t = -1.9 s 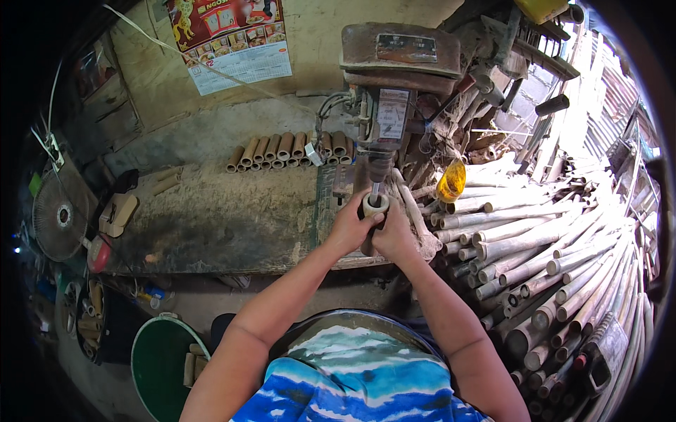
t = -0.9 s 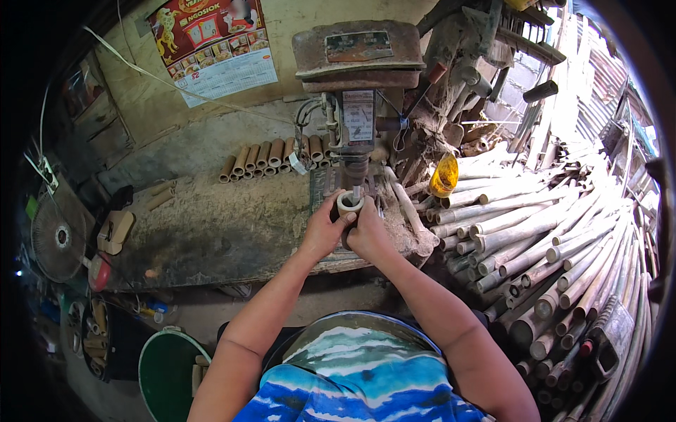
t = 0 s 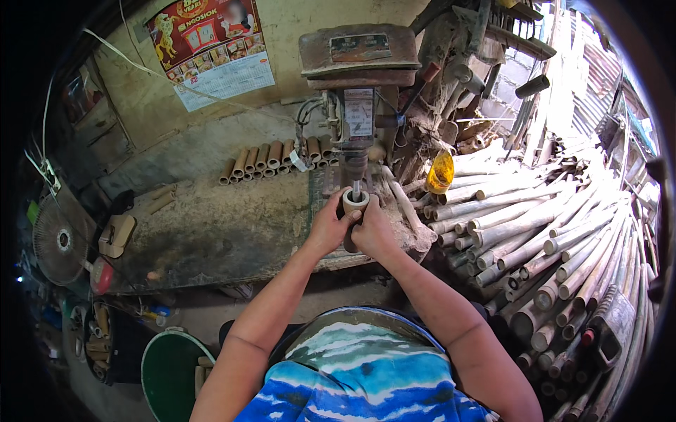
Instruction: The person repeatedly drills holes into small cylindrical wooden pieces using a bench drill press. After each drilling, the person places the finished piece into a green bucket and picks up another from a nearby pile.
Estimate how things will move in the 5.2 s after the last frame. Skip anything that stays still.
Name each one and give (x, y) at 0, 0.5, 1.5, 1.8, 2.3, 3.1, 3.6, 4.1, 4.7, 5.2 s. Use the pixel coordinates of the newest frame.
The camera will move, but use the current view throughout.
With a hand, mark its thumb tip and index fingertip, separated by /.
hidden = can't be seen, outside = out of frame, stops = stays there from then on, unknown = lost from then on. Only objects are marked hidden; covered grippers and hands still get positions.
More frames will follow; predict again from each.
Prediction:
left hand: (357, 214)/(347, 189) (353, 209)/(339, 189) (363, 213)/(354, 187) (357, 218)/(348, 190) (355, 209)/(345, 185) (365, 212)/(356, 186) (353, 200)/(342, 175) (356, 208)/(342, 182) (363, 206)/(348, 183) (357, 214)/(344, 188)
right hand: (357, 218)/(362, 201) (352, 211)/(360, 195) (359, 218)/(364, 198) (358, 222)/(360, 201) (353, 211)/(360, 196) (362, 219)/(366, 199) (352, 207)/(357, 190) (349, 215)/(353, 191) (356, 211)/(361, 187) (351, 217)/(359, 198)

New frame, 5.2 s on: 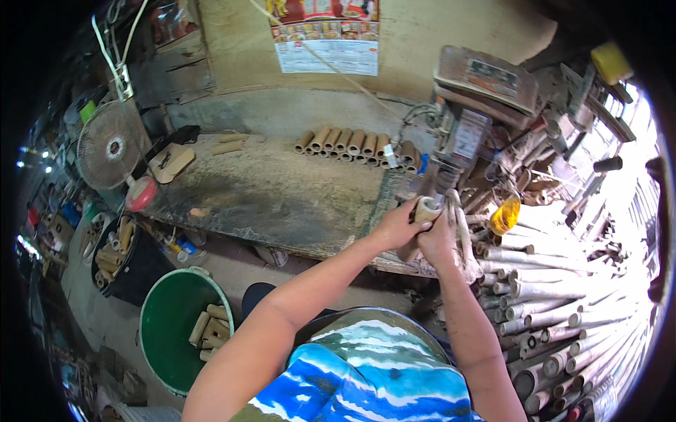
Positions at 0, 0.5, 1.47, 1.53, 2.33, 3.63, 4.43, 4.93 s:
short bamboo tube: (420, 224) (408, 258) (409, 245) (409, 244) (423, 230) (419, 221) (417, 224) (429, 221)
left hand: (427, 226)/(422, 198) (410, 258)/(409, 233) (416, 245)/(412, 223) (417, 244)/(412, 221) (428, 233)/(426, 202) (424, 226)/(423, 195) (419, 225)/(419, 198) (432, 224)/(429, 194)
right hand: (420, 228)/(432, 212) (405, 261)/(416, 241) (412, 250)/(420, 235) (413, 247)/(421, 234) (426, 234)/(435, 215) (422, 226)/(431, 209) (422, 227)/(430, 213) (432, 226)/(441, 208)

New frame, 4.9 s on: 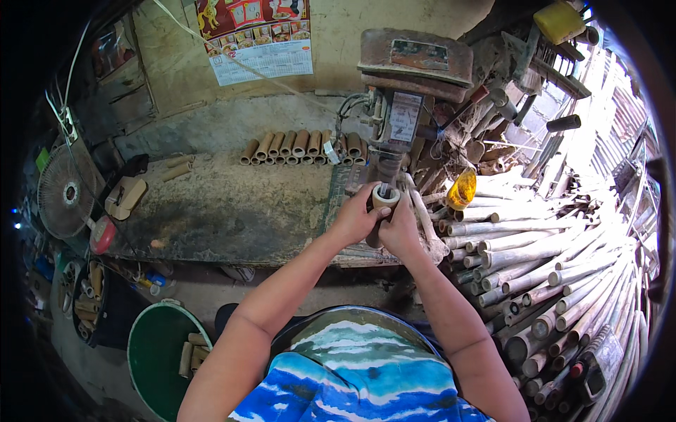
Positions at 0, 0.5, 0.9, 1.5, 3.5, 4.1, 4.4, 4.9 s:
short bamboo tube: (381, 211) (376, 215) (369, 221) (372, 221) (364, 207) (378, 262) (385, 263) (370, 226)
left hand: (385, 213)/(378, 184) (380, 213)/(375, 188) (374, 221)/(367, 194) (375, 222)/(370, 193) (370, 211)/(364, 181) (382, 274)/(376, 244) (377, 278)/(371, 250) (378, 231)/(366, 205)
right hand: (386, 215)/(391, 196) (379, 214)/(386, 198) (374, 224)/(380, 208) (376, 225)/(382, 207) (370, 214)/(376, 195) (385, 253)/(378, 263) (380, 257)/(377, 244) (373, 232)/(375, 205)

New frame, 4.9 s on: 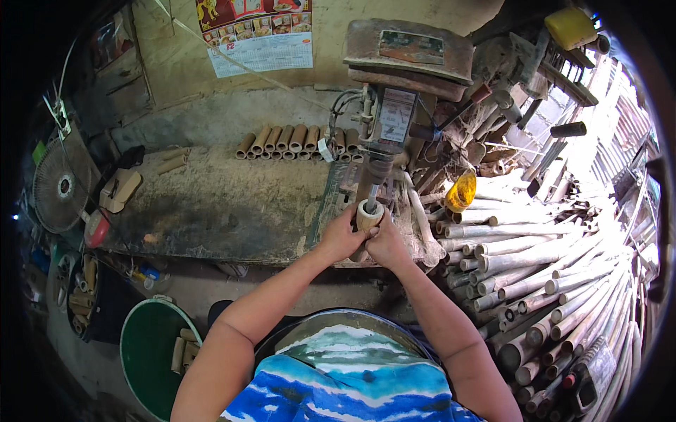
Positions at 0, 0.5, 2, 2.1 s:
short bamboo tube: (365, 227) (366, 214) (360, 237) (359, 246)
left hand: (374, 232)/(362, 205) (374, 218)/(362, 191) (343, 229)/(333, 202) (336, 232)/(325, 206)
right hand: (368, 233)/(371, 206) (371, 220)/(373, 192) (352, 240)/(368, 219) (349, 245)/(367, 224)

